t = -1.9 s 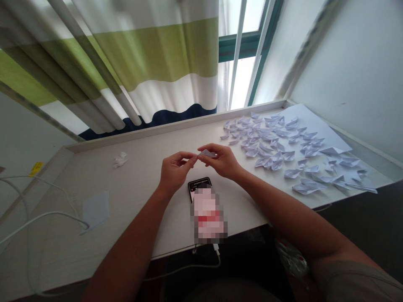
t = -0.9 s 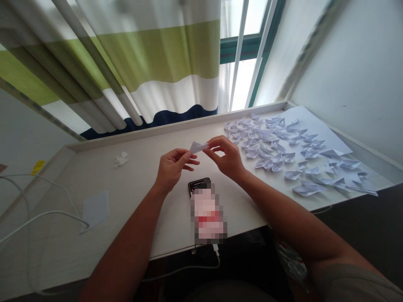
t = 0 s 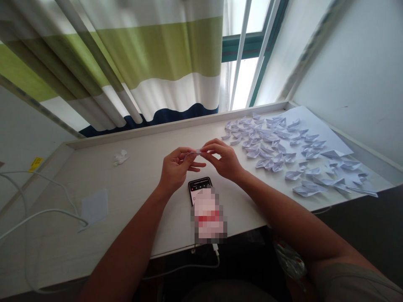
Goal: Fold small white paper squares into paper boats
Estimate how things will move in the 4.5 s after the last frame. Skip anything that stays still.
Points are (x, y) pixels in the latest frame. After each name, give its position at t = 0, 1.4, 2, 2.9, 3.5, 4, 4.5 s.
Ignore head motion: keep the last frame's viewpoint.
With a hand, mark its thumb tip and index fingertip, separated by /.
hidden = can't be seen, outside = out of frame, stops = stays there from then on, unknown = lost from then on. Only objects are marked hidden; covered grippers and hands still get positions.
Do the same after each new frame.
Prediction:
left hand: (201, 153)/(196, 153) (199, 152)/(193, 153) (198, 156)/(189, 149) (203, 161)/(199, 160) (203, 160)/(201, 154) (203, 158)/(203, 154) (199, 156)/(198, 151)
right hand: (201, 155)/(198, 154) (198, 156)/(200, 156) (202, 151)/(205, 147) (199, 156)/(202, 151) (199, 156)/(202, 152) (199, 155)/(200, 149) (204, 155)/(197, 150)

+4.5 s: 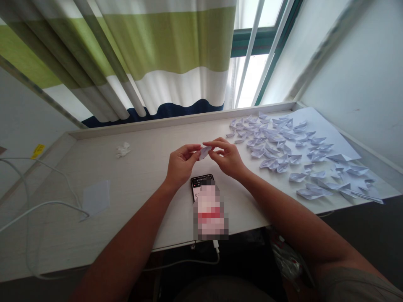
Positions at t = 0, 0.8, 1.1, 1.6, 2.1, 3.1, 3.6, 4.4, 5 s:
left hand: (204, 152)/(203, 147) (206, 155)/(207, 154) (204, 154)/(204, 152) (204, 158)/(208, 155) (201, 148)/(199, 148) (217, 160)/(212, 160) (202, 147)/(201, 150) (210, 154)/(205, 147) (205, 150)/(203, 150)
right hand: (209, 152)/(202, 146) (204, 155)/(203, 151) (205, 154)/(203, 151) (208, 155)/(208, 148) (206, 156)/(199, 150) (209, 144)/(215, 158) (204, 157)/(201, 154) (208, 149)/(208, 151) (205, 150)/(205, 153)

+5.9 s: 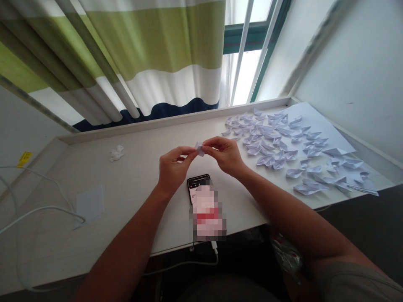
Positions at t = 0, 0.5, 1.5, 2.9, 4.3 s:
left hand: (199, 153)/(197, 150) (197, 149)/(193, 150) (200, 149)/(194, 145) (202, 152)/(197, 147) (202, 154)/(198, 159)

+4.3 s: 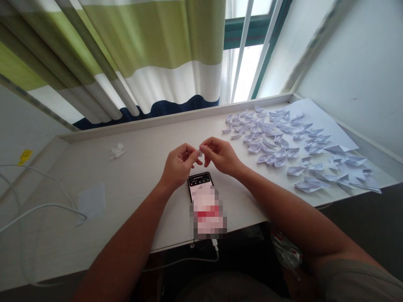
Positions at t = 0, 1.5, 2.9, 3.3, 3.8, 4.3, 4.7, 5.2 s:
left hand: (202, 152)/(198, 157) (201, 152)/(198, 144) (207, 154)/(203, 152) (203, 151)/(197, 150) (202, 152)/(200, 150) (199, 155)/(201, 154) (198, 151)/(200, 149) (204, 152)/(196, 145)
right hand: (197, 147)/(202, 152) (197, 151)/(197, 151) (198, 147)/(201, 151) (199, 145)/(204, 146) (199, 146)/(204, 149) (202, 153)/(203, 157) (205, 150)/(200, 152) (198, 151)/(200, 149)

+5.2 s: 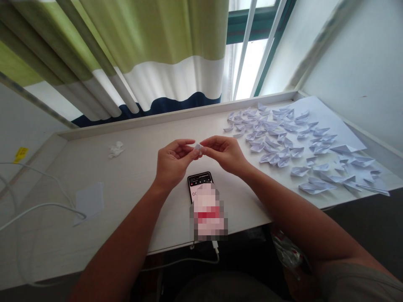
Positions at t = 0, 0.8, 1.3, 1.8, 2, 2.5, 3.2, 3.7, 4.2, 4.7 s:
small white folded paper boat: (198, 148) (199, 150) (202, 147) (197, 145) (197, 144) (200, 148) (215, 142) (257, 137) (240, 138) (237, 144)
left hand: (205, 152)/(197, 144) (201, 147)/(198, 142) (200, 145)/(195, 146) (194, 142)/(188, 143) (194, 143)/(189, 144) (201, 147)/(193, 142) (219, 143)/(214, 148) (270, 132)/(253, 137) (239, 135)/(238, 135) (184, 149)/(188, 147)
right hand: (198, 150)/(200, 148) (199, 145)/(202, 149) (206, 136)/(209, 140) (199, 150)/(206, 145) (200, 148)/(208, 145) (199, 152)/(205, 143) (212, 140)/(215, 142) (257, 138)/(258, 136) (249, 139)/(246, 142) (218, 146)/(214, 147)

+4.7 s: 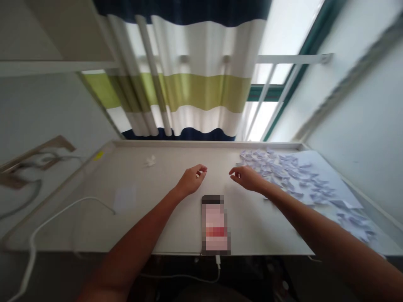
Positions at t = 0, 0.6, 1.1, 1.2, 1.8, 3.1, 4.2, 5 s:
white paper square: (125, 199) (125, 199) (137, 208) (139, 207) (134, 210) (214, 178) (216, 175) (215, 180)
left hand: (205, 172)/(207, 171) (107, 224)/(110, 209) (119, 226)/(125, 220) (123, 227)/(129, 221) (126, 218)/(129, 207) (210, 169)/(212, 170) (218, 174)/(214, 177) (217, 173)/(213, 182)
right hand: (231, 175)/(227, 175) (119, 217)/(120, 212) (136, 223)/(133, 217) (138, 221)/(137, 217) (137, 207)/(137, 209) (222, 173)/(218, 172) (223, 170)/(223, 172) (222, 170)/(220, 177)

